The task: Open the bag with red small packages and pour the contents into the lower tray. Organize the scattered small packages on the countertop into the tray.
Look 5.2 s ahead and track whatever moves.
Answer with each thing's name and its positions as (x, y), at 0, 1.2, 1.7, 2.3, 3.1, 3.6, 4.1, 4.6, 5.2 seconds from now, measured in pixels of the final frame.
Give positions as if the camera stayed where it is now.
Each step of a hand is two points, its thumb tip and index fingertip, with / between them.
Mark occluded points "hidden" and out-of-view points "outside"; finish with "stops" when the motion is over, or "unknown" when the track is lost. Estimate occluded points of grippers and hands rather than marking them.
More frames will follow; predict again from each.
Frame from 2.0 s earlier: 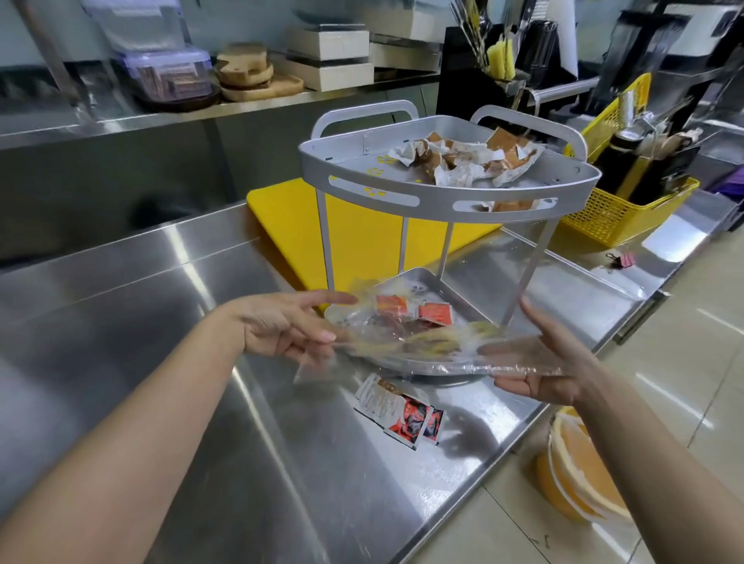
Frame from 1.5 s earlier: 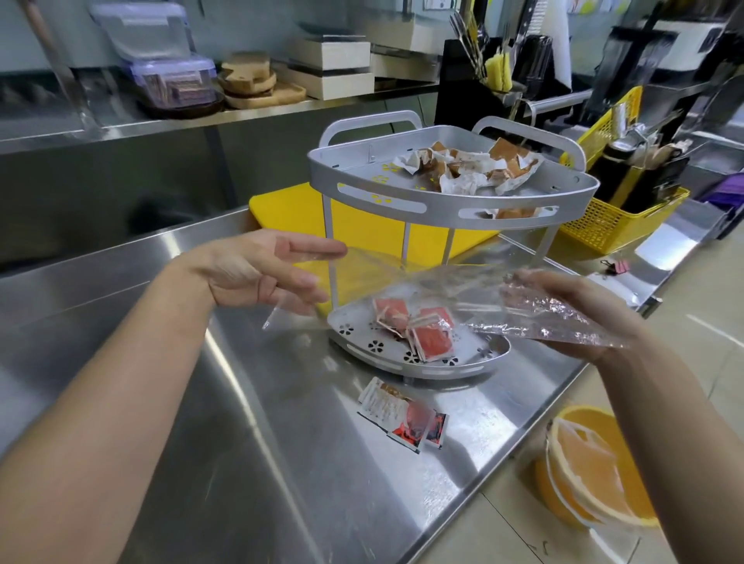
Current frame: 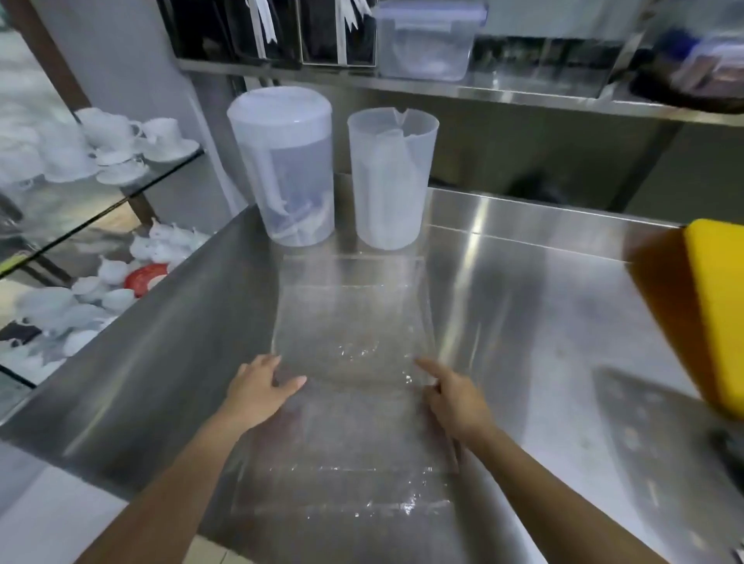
left hand: (303, 377)/(278, 357) (722, 538)/(694, 471) (722, 534)/(693, 467) (731, 527)/(684, 470) (716, 524)/(676, 472) (714, 527)/(687, 467) (708, 521)/(687, 468) (708, 524)/(685, 470) (423, 376)/(415, 350)
right hand: (430, 387)/(412, 356) outside outside outside outside outside outside outside (479, 389)/(487, 395)

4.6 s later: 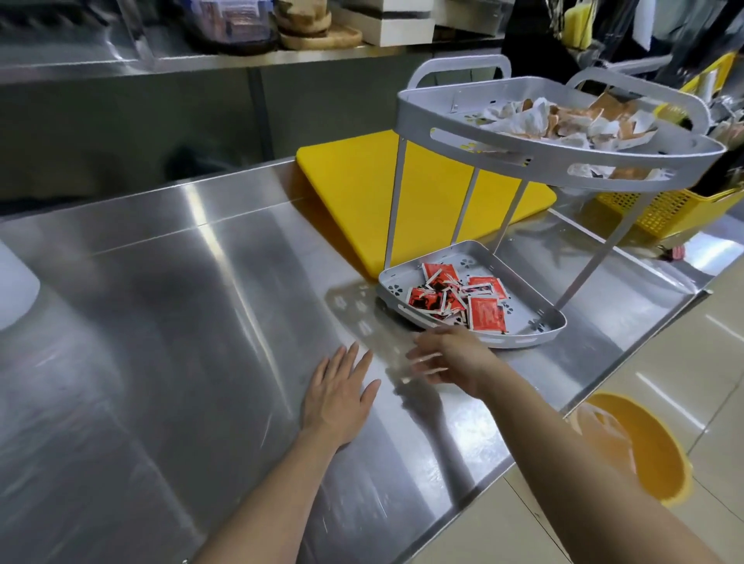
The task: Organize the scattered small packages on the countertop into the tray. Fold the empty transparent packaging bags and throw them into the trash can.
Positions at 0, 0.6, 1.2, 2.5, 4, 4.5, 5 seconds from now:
transparent plastic bag: hidden outside outside (157, 429) (184, 421) (169, 366) (195, 361)
left hand: (381, 374)/(369, 342) (115, 455)/(96, 431) outside (34, 481)/(38, 473) (100, 355)/(81, 323) outside (152, 365)/(156, 363)
right hand: (413, 347)/(411, 346) (185, 415)/(191, 417) (110, 466)/(147, 424) (225, 357)/(232, 362) (236, 313)/(218, 289) (222, 315)/(225, 303) (250, 319)/(259, 315)

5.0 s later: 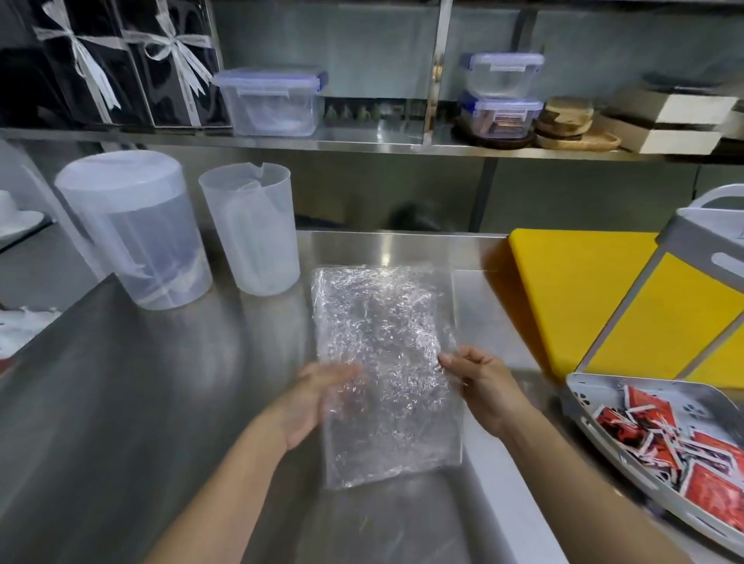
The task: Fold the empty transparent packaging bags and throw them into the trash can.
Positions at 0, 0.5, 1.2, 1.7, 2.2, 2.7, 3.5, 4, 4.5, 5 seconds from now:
transparent plastic bag: (388, 374) (391, 380) (413, 441) (403, 420) (412, 418) (423, 437) outside outside outside outside
left hand: (371, 364)/(359, 362) (346, 373)/(343, 369) (313, 396)/(335, 398) (393, 398)/(392, 379) (391, 413)/(386, 382) (380, 425)/(374, 413) (537, 559)/(519, 504) outside outside outside
right hand: (437, 360)/(448, 361) (448, 385)/(445, 377) (460, 392)/(461, 378) (417, 361)/(445, 298) (431, 418)/(426, 398) (450, 436)/(456, 439) outside/(624, 524) outside outside outside

